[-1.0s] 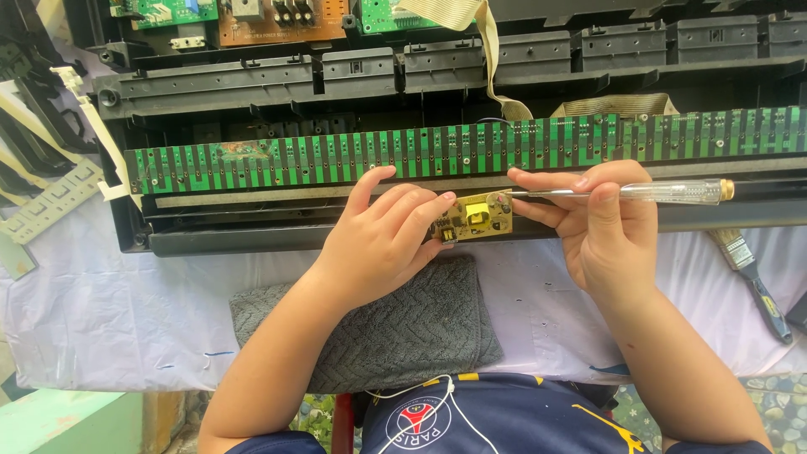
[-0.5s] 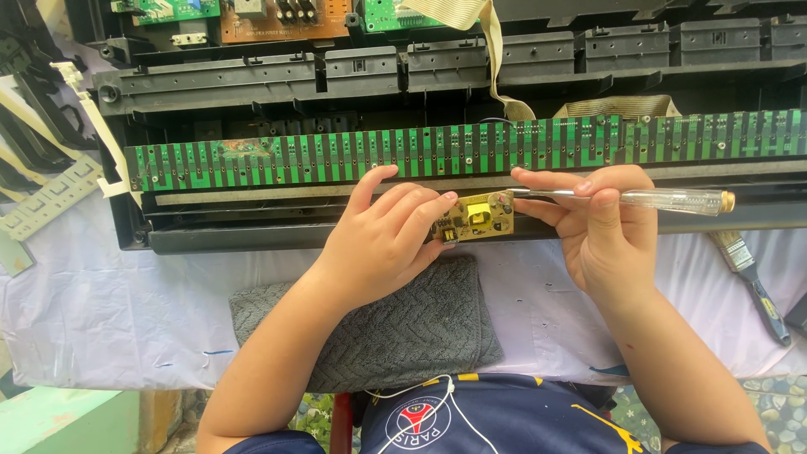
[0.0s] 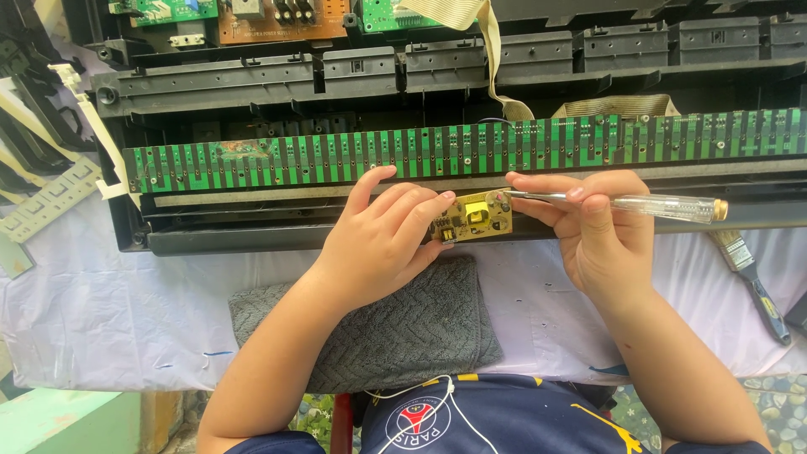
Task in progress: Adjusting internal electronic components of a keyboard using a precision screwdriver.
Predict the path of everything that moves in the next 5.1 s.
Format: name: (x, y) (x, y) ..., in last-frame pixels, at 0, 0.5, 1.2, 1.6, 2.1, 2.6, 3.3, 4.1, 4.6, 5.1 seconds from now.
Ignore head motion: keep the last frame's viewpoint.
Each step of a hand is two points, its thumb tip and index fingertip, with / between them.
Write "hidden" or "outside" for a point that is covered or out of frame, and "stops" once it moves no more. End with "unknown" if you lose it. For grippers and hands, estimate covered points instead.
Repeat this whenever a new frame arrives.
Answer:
clear-handled tester screwdriver: (622, 202) (626, 200) (622, 203) (622, 201) (578, 267) (585, 255) (577, 264) (557, 274) (547, 304) (536, 279)
right hand: (597, 201)/(573, 202) (607, 197)/(580, 200) (598, 198)/(575, 199) (598, 196)/(578, 198) (537, 253)/(519, 241) (540, 250)/(527, 252) (542, 251)/(536, 241) (515, 263)/(515, 255) (514, 299)/(511, 278) (501, 273)/(498, 261)

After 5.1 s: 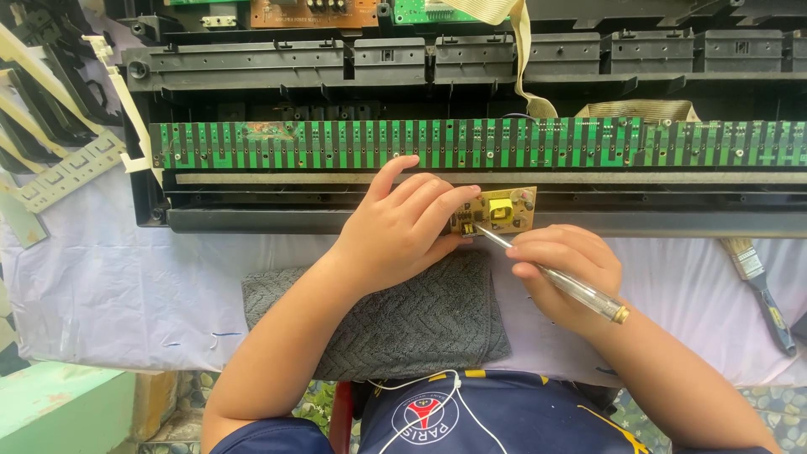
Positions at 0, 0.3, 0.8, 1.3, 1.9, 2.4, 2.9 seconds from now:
small tan circuit board with yellow transformer: (494, 211) (493, 210) (490, 219) (485, 223) (485, 236) outside outside
clear-handled tester screwdriver: (552, 274) (546, 266) (601, 258) (558, 246) (521, 260) outside outside
left hand: (473, 227)/(472, 190) (473, 228)/(473, 189) (474, 236)/(473, 193) (472, 239)/(473, 196) (483, 255)/(483, 210) (474, 269)/(464, 189) (474, 257)/(472, 192)
right hand: (517, 267)/(514, 254) (510, 262)/(504, 248) (568, 246)/(546, 246) (512, 226)/(510, 207) (524, 232)/(509, 218) outside outside

